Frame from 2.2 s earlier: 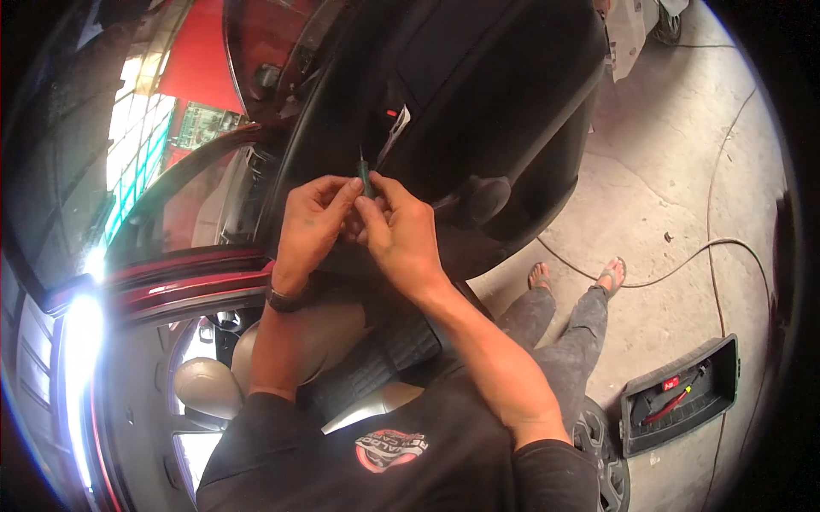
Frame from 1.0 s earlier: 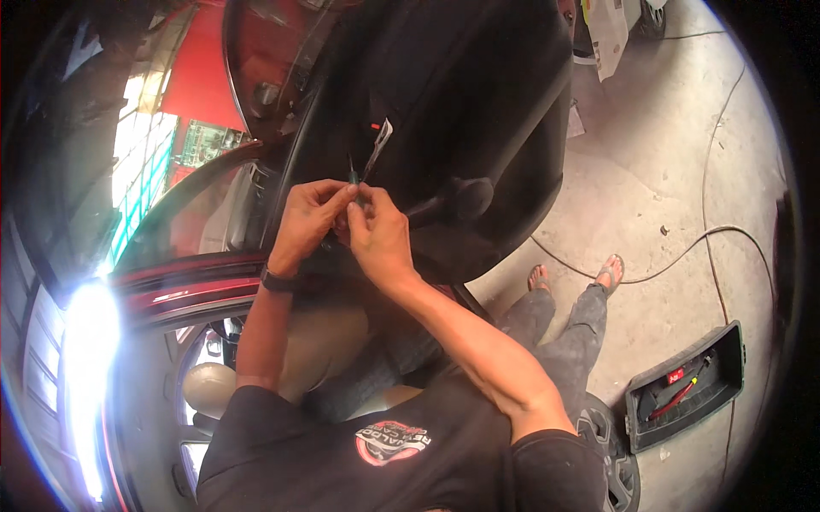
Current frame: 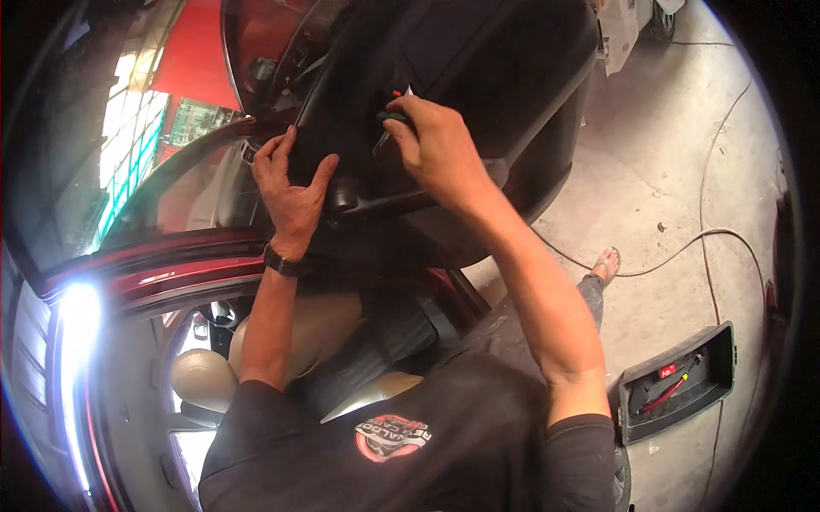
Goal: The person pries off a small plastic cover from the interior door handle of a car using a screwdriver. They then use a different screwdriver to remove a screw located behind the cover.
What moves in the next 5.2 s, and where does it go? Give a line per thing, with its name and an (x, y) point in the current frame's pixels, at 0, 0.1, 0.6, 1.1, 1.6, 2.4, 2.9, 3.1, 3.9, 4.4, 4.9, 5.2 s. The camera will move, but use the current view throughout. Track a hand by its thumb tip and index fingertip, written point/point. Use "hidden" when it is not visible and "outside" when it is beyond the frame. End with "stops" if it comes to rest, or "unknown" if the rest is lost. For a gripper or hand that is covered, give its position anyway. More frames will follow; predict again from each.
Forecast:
small green-handled screwdriver: (391, 116) (391, 111) (393, 112) (395, 113) (388, 152) (365, 143) (373, 166) (408, 193) (386, 147) stops
chrome interior door handle: (387, 132) (387, 132) (387, 132) (387, 132) (387, 132) (387, 132) (387, 132) (387, 132) (413, 110) stops
left hand: (331, 159)/(294, 127) (333, 159)/(295, 128) (332, 159)/(295, 129) (333, 160)/(294, 129) (327, 156)/(291, 129) (326, 158)/(288, 130) (330, 166)/(305, 132) (377, 179)/(360, 135) (387, 177)/(367, 134) (394, 186)/(369, 141) stops
right hand: (391, 122)/(396, 108) (388, 115)/(393, 104) (375, 102)/(392, 106) (398, 116)/(404, 107) (388, 166)/(393, 143) (366, 171)/(371, 145) (373, 184)/(377, 158) (403, 203)/(410, 178) (387, 149)/(388, 140) (373, 147)/(388, 135) stops

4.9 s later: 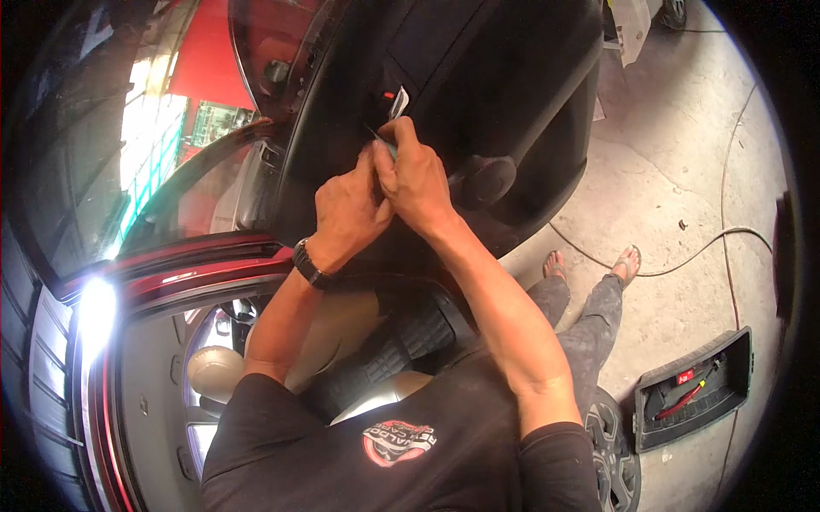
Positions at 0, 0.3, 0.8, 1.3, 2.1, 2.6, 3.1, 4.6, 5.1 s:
small green-handled screwdriver: (388, 146) (388, 149) (389, 136) (386, 126) hidden hidden hidden hidden hidden
chrome interior door handle: (396, 110) (398, 111) (399, 102) (401, 98) (400, 104) (401, 102) (399, 104) (420, 128) (428, 121)
left hand: (396, 189)/(372, 142) (397, 190)/(374, 144) (405, 190)/(375, 142) (405, 187)/(378, 143) (409, 190)/(381, 152) (408, 189)/(381, 146) (406, 190)/(382, 150) (441, 173)/(420, 158) (447, 175)/(420, 139)
right hand: (376, 145)/(389, 134) (377, 147)/(390, 137) (381, 142)/(387, 128) (383, 134)/(388, 122) (379, 131)/(389, 127) (377, 132)/(384, 128) (375, 131)/(385, 127) (418, 107)/(420, 105) (417, 97)/(425, 94)

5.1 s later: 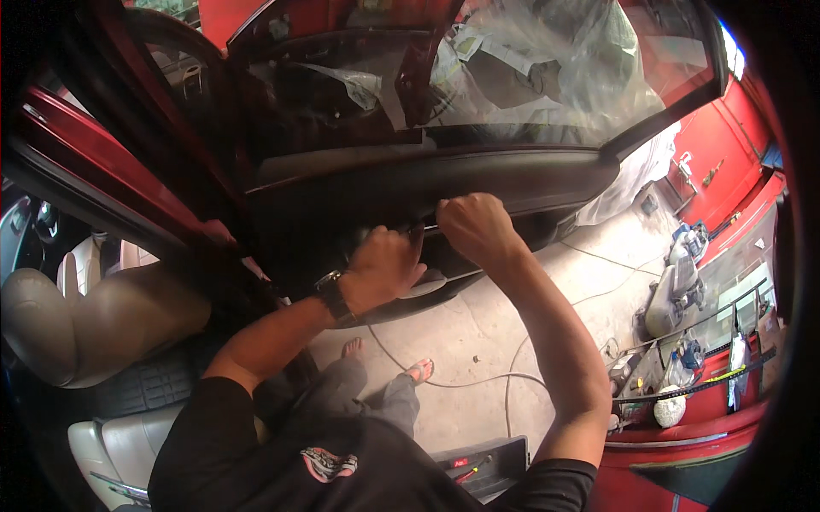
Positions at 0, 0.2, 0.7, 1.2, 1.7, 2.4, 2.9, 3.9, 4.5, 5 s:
small green-handled screwdriver: hidden hidden (444, 317) (422, 353) (481, 359) (469, 372) (465, 365) hidden (449, 449) (433, 476)
small black plastic cover: hidden hidden hidden hidden (450, 374) (431, 385) (422, 379) (413, 396) (399, 409) (388, 397)
left hand: (419, 271)/(416, 235) (423, 268)/(423, 231) (416, 238)/(410, 226) (426, 223)/(419, 217) (457, 365)/(453, 371) (429, 374)/(434, 380) (419, 361)/(423, 372) (421, 378)/(415, 388) (402, 415)/(409, 407) (390, 406)/(394, 393)
right hand: (452, 217)/(455, 219) (458, 221)/(463, 225) (445, 320)/(447, 325) (421, 354)/(423, 358) (472, 359)/(463, 356) (455, 371)/(445, 375) (453, 364)/(434, 371) (430, 391)/(427, 391) (441, 445)/(437, 448) (428, 471)/(430, 478)

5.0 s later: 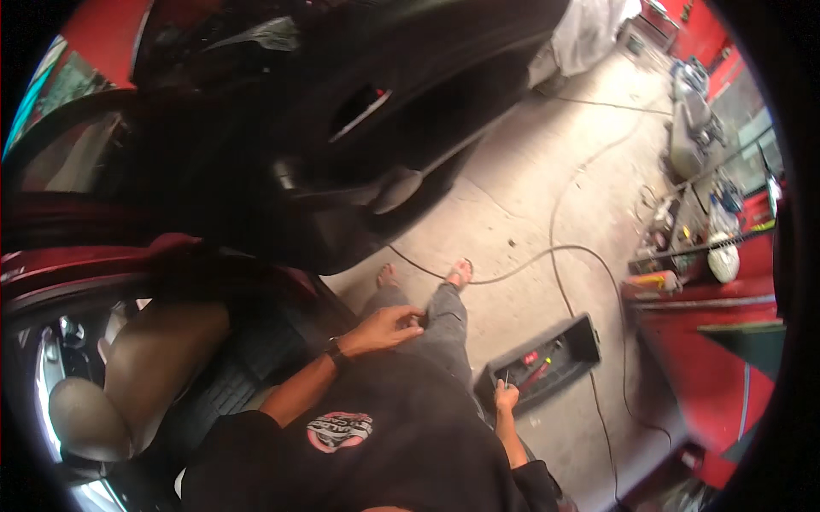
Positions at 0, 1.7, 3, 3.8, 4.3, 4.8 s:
small black plastic cover: (415, 321) (281, 380) hidden hidden hidden hidden
long yellow-handled screwdriver: hidden hidden (315, 346) (453, 290) (442, 268) (411, 225)
left hand: (419, 331)/(420, 314) (271, 376)/(274, 370) (314, 361)/(314, 351) (340, 202)/(327, 178) (356, 164)/(317, 132) (339, 156)/(322, 144)
right hand: (498, 379)/(503, 385) (341, 347)/(320, 319) (341, 342)/(339, 311) (468, 327)/(478, 295) (448, 310)/(467, 277) (413, 275)/(435, 237)

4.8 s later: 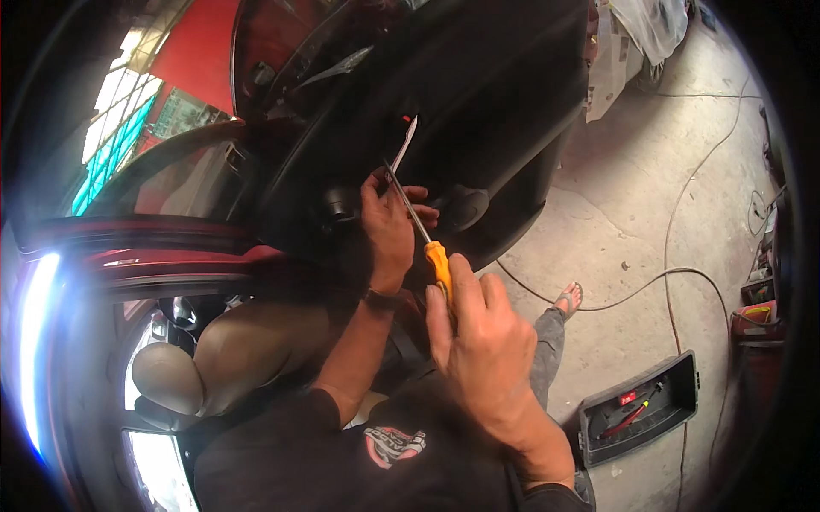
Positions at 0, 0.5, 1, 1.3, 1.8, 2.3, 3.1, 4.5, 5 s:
long yellow-handled screwdriver: (433, 248) (425, 242) (423, 243) (416, 247) (423, 242) (429, 243) (445, 231) (449, 221) (461, 229)
left hand: (399, 180)/(388, 169) (394, 190)/(382, 169) (381, 187)/(385, 169) (383, 184)/(389, 169) (389, 183)/(388, 166) (402, 197)/(427, 205) (414, 188)/(426, 181) (437, 201)/(438, 173) (421, 181)/(437, 181)
right hand: (433, 299)/(459, 262) (428, 286)/(452, 259) (429, 287)/(446, 256) (422, 292)/(440, 264) (439, 269)/(442, 275) (439, 284)/(449, 243) (429, 293)/(456, 257) (443, 275)/(469, 223) (459, 280)/(477, 242)

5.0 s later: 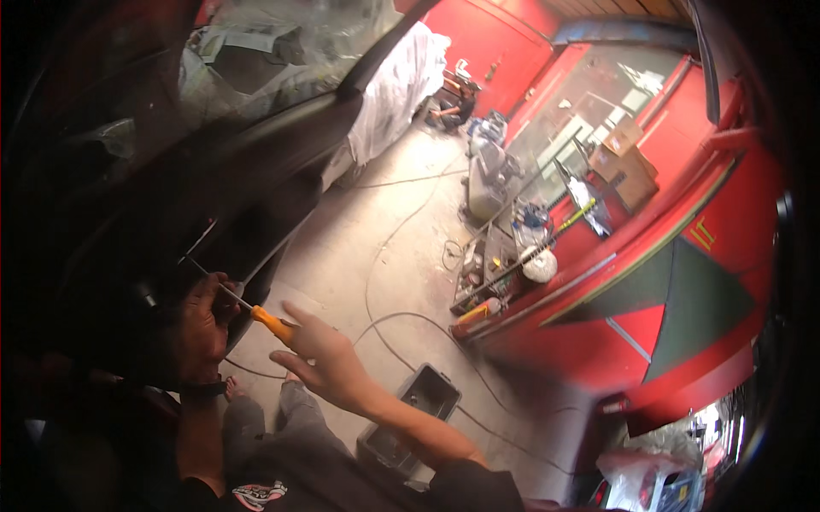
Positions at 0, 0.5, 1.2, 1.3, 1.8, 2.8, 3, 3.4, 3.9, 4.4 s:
long yellow-handled screwdriver: (258, 312) (263, 311) (262, 317) (263, 313) (266, 307) (263, 311) (265, 310) (254, 313) (256, 315) (283, 336)
left hand: (209, 277)/(220, 277) (215, 276)/(224, 276) (213, 273)/(218, 271) (214, 272)/(219, 266) (215, 274)/(219, 269) (220, 282)/(226, 277) (200, 285)/(202, 275) (173, 260)/(173, 246) (174, 251)/(179, 232) (178, 247)/(180, 241)
right hand: (282, 343)/(283, 316) (291, 345)/(288, 308) (298, 354)/(301, 313) (315, 344)/(304, 322) (304, 349)/(288, 327) (290, 345)/(296, 316) (285, 339)/(288, 315) (272, 345)/(279, 316) (276, 344)/(275, 323) (304, 365)/(310, 346)

